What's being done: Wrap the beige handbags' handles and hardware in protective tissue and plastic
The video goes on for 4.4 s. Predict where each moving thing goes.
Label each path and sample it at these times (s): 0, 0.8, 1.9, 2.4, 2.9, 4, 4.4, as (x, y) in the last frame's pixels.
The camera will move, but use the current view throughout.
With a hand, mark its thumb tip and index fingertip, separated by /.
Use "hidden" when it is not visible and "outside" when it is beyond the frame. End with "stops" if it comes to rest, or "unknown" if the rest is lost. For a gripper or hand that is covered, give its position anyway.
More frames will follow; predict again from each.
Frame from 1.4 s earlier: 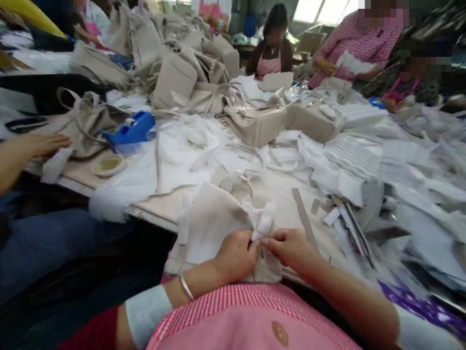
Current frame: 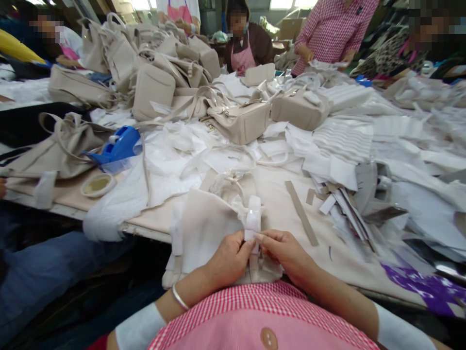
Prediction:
beige handbag with wrapped straps: (222, 233) (217, 239) (215, 241) (214, 234) (214, 234) (180, 266) (180, 270)
small white foam wrapping strip: (176, 236) (176, 236) (173, 233) (178, 215) (175, 220) hidden hidden
left hand: (255, 240)/(256, 250) (250, 243)/(248, 238) (167, 220)/(168, 217) (178, 224)/(175, 212) (169, 214)/(170, 208) (153, 166)/(162, 169) (128, 121)/(138, 118)
right hand: (255, 236)/(258, 251) (251, 239)/(251, 248) (238, 228)/(237, 220) (256, 175)/(256, 179) (230, 147)/(229, 149) (190, 165)/(188, 144) (144, 297)/(153, 293)

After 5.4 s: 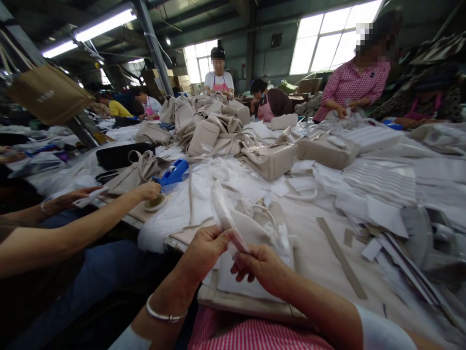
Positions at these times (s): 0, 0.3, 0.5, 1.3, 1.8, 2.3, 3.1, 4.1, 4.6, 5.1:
left hand: (236, 229)/(239, 238) (235, 233)/(241, 235) (243, 245)/(247, 252) (245, 253)/(242, 266) (242, 251)/(241, 262) (244, 253)/(246, 264) (249, 267)/(252, 271) (250, 263)/(258, 264) (249, 255)/(249, 258) (250, 264)/(252, 271)
right hand: (237, 256)/(236, 267) (249, 236)/(241, 257) (244, 242)/(249, 250) (249, 261)/(251, 270) (246, 251)/(249, 259) (242, 259)/(248, 268) (244, 259)/(251, 267) (240, 258)/(241, 258) (248, 268)/(252, 277) (247, 266)/(250, 273)

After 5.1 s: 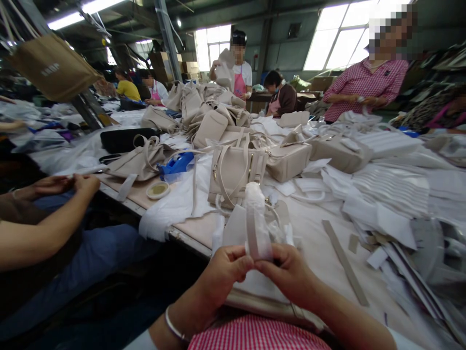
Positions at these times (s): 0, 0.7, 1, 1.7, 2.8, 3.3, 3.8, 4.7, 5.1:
beige handbag with wrapped straps: (255, 261) (255, 261) (255, 262) (256, 261) (246, 260) (247, 243) (248, 229) (257, 253) (254, 253)
beige handbag with gold clasp: (237, 175) (237, 175) (237, 175) (237, 175) (237, 175) (243, 167) (245, 127) (241, 141) (241, 141)
left hand: (259, 262)/(259, 269) (257, 267)/(261, 268) (261, 253)/(258, 261) (260, 257)/(258, 263) (225, 211)/(224, 209) (223, 161)/(222, 168) (241, 134)/(238, 133) (250, 230)/(250, 236) (247, 237)/(247, 244)
right hand: (253, 263)/(256, 270) (262, 254)/(265, 258) (258, 260)/(258, 267) (255, 247)/(260, 259) (251, 238)/(257, 247) unknown

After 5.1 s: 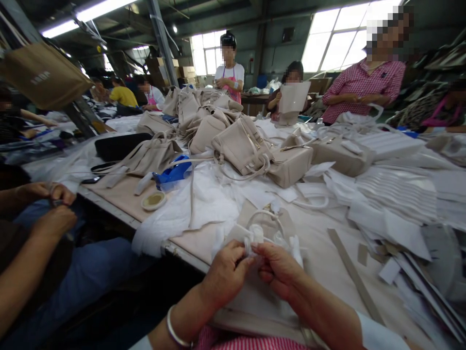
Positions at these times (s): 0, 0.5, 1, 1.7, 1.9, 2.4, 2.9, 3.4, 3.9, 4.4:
beige handbag with wrapped straps: (258, 277) (250, 277) (245, 271) (245, 275) (244, 274) (246, 278) (257, 274) (257, 270) (255, 267) (257, 272)
small white foam wrapping strip: (216, 250) (216, 250) (216, 250) (216, 250) (216, 250) (215, 251) (248, 258) (247, 256) (244, 251) (244, 252)
left hand: (249, 258)/(250, 266) (242, 227)/(239, 235) (240, 227)/(239, 222) (246, 254)/(248, 242) (231, 246)/(234, 242) (223, 253)/(224, 259) (248, 273)/(250, 276) (246, 271)/(243, 265) (245, 261)/(246, 260) (245, 264)/(241, 265)
right hand: (252, 245)/(257, 249) (251, 234)/(259, 243) (243, 243)/(246, 253) (249, 231)/(256, 238) (246, 236)/(255, 243) (243, 242)/(245, 250) (244, 250)/(250, 260) (250, 265)/(253, 272) (248, 266)/(245, 275) (256, 261)/(258, 258)

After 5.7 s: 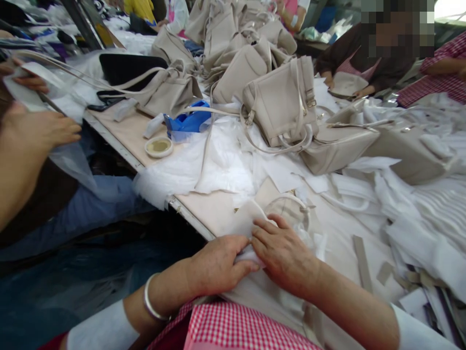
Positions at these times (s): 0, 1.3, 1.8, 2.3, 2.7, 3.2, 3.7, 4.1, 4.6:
beige handbag with wrapped straps: (273, 267) (282, 252) (329, 275) (299, 279) (298, 281) (293, 278) (296, 278) (292, 275) (290, 272)
small white foam wrapping strip: (249, 255) hidden (312, 255) (283, 244) (280, 246) (278, 246) (279, 247) (277, 246) (275, 246)
long beige strip: (363, 272) (363, 272) (363, 272) (375, 281) (369, 290) (368, 288) (371, 291) (365, 303) (383, 307)
left hand: (258, 266)/(250, 261) (253, 253)/(259, 246) unknown
right hand: (257, 253)/(256, 254) (255, 253)/(256, 252) (328, 261)/(322, 235) (376, 260)/(367, 260) (367, 258)/(367, 242) (358, 247)/(356, 236) (365, 251)/(358, 240) (365, 247)/(362, 243) (390, 306)/(371, 277)

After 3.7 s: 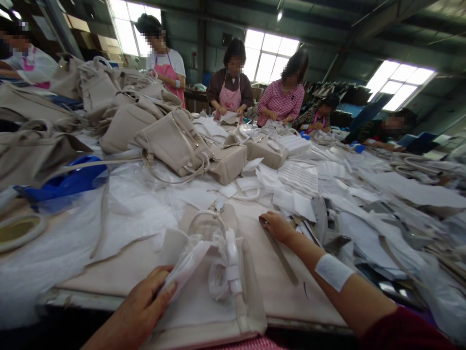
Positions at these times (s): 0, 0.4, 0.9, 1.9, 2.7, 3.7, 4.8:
beige handbag with wrapped straps: (208, 284) (207, 283) (208, 282) (211, 284) (210, 282) (209, 286) (193, 291)
long beige strip: (279, 251) (278, 262) (278, 258) (273, 242) (274, 238) (278, 250) (228, 319)
left hand: (179, 282)/(186, 275) (179, 282)/(187, 275) (178, 284)/(185, 277) (181, 287)/(182, 278) (180, 289)/(184, 276) (176, 282)/(181, 279) (171, 289)/(171, 298)
right hand: (266, 225)/(261, 220) (264, 223)/(263, 221) (280, 253)/(268, 241) (282, 274)/(277, 270) (281, 261)/(275, 257) (275, 237)/(268, 249) (203, 308)/(197, 309)

